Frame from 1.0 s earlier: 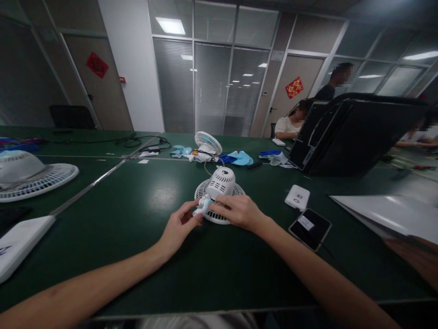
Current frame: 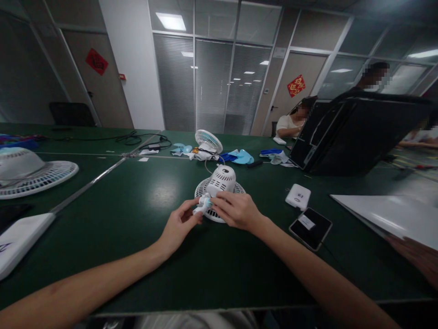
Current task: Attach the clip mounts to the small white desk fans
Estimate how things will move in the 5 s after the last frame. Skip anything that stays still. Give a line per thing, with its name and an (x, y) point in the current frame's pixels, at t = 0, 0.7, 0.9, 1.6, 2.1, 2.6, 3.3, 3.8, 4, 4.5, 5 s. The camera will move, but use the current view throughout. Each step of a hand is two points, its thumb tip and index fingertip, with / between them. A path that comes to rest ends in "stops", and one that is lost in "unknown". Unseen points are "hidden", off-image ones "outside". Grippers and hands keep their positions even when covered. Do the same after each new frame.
small white desk fan head: (221, 186) (221, 186) (221, 186) (221, 186) (223, 186) (214, 185) (134, 158) (136, 158) (137, 157) (136, 158) (169, 167)
white plastic clip mount: (201, 207) (202, 207) (202, 208) (202, 208) (203, 208) (187, 184) (115, 168) (120, 173) (122, 175) (126, 180) hidden
light blue knob screw: (207, 202) (209, 202) (208, 203) (209, 204) (208, 204) (190, 182) (117, 165) (122, 161) (125, 168) (130, 180) hidden
left hand: (203, 212)/(204, 200) (202, 213)/(204, 200) (203, 213)/(203, 201) (204, 216)/(204, 202) (204, 215)/(204, 196) (195, 187)/(195, 182) (126, 168)/(114, 163) (127, 166)/(121, 158) (136, 168)/(124, 158) (131, 168)/(128, 170) unknown
right hand: (217, 209)/(212, 202) (218, 207)/(214, 202) (215, 208)/(215, 205) (214, 206)/(218, 207) (216, 210)/(218, 208) (215, 217)/(217, 217) (214, 221)/(216, 222) (213, 222)/(215, 222) (213, 222)/(216, 223) (213, 221)/(215, 222) (213, 223)/(209, 218)

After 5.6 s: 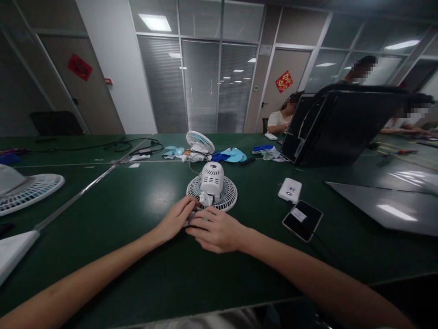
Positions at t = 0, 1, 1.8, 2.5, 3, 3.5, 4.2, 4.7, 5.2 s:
white plastic clip mount: hidden (191, 209) (195, 210) (199, 210) (199, 204) stops
light blue knob screw: hidden hidden (219, 210) (216, 201) hidden hidden (208, 201) (206, 200) hidden
left hand: (195, 203)/(199, 207) (196, 210)/(196, 199) (201, 212)/(197, 204) (202, 216)/(200, 204) (199, 208)/(200, 199) (199, 209)/(198, 199) stops
right hand: (199, 241)/(188, 232) (206, 228)/(204, 223) (214, 214)/(210, 209) (211, 207)/(211, 199) (213, 206)/(206, 196) stops

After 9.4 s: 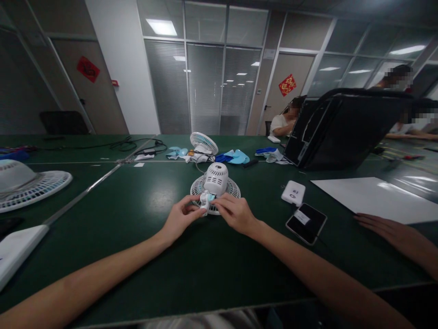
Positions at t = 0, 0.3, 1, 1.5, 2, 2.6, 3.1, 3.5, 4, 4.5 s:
small white desk fan head: (216, 183) (216, 183) (216, 183) (216, 183) (216, 183) (216, 183) (216, 183) (216, 183) (215, 186) (181, 171)
white plastic clip mount: (205, 204) (204, 205) (204, 204) (204, 203) (204, 204) (204, 204) (205, 204) (202, 204) (195, 200) (155, 187)
light blue knob screw: (211, 197) (212, 198) (211, 199) (211, 199) (211, 199) (211, 198) (211, 197) (209, 197) (200, 197) (161, 174)
left hand: (205, 211)/(203, 198) (205, 210)/(203, 198) (205, 210)/(203, 198) (205, 211)/(203, 198) (205, 210)/(203, 199) (205, 210)/(202, 198) (205, 210)/(203, 198) (204, 210)/(201, 196) (205, 203)/(205, 193) (166, 178)/(164, 173)
right hand: (218, 205)/(212, 201) (218, 204)/(213, 202) (218, 202)/(213, 201) (218, 203)/(212, 200) (220, 200)/(215, 199) (218, 202)/(213, 202) (218, 202)/(214, 202) (217, 202)/(211, 200) (200, 241)/(193, 239) (235, 237)/(229, 254)

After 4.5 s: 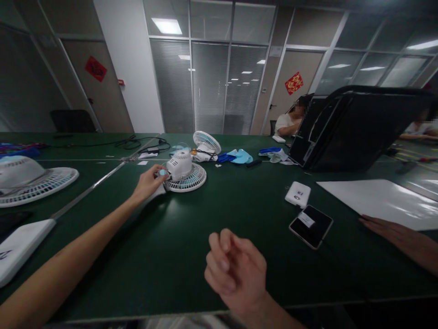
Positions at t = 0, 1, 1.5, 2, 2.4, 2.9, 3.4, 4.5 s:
small white desk fan head: (183, 170) (146, 162) (153, 163) (159, 165) (208, 183) (228, 192) stops
white plastic clip mount: (157, 186) hidden hidden (144, 185) (161, 199) (194, 225) (194, 212) (206, 209)
light blue knob screw: (162, 173) (136, 168) (144, 188) (167, 204) (189, 218) (205, 224) (217, 230) (221, 205)
left hand: (168, 177)/(166, 172) (141, 173)/(136, 163) unknown
right hand: (235, 239)/(228, 256) (286, 260)/(287, 264) (254, 227)/(249, 232) (224, 233)/(219, 232) (206, 232)/(199, 221) (203, 236)/(205, 219) (220, 236)/(214, 232) (227, 214)/(215, 204)

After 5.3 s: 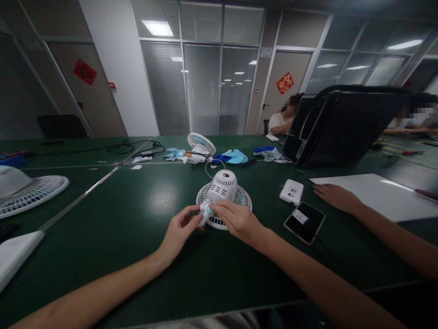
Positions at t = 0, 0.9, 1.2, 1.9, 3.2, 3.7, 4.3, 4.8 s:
right hand: (220, 215)/(210, 207) (218, 217)/(209, 211) (220, 218)/(206, 210) (218, 215)/(206, 206) (216, 218)/(214, 208) (218, 215)/(216, 209) (217, 219)/(215, 216) (217, 218)/(211, 214)

